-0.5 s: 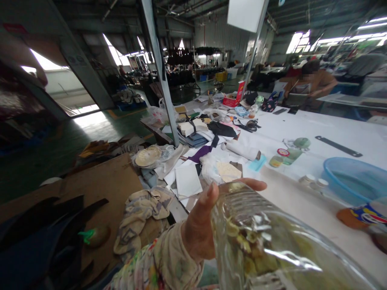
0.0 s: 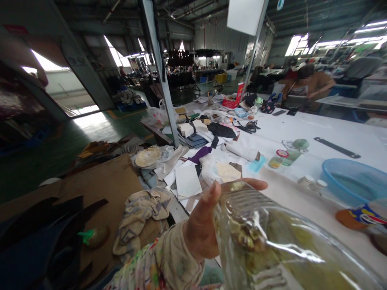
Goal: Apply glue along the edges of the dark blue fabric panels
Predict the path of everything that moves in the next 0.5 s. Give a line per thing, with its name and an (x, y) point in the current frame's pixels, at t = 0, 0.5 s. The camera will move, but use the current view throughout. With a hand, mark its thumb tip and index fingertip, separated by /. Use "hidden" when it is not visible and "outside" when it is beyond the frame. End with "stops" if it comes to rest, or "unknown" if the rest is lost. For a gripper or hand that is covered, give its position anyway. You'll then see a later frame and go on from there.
clear glass jar of tea: (275, 244) (232, 231)
left hand: (216, 179)/(261, 183) (201, 200)/(227, 214)

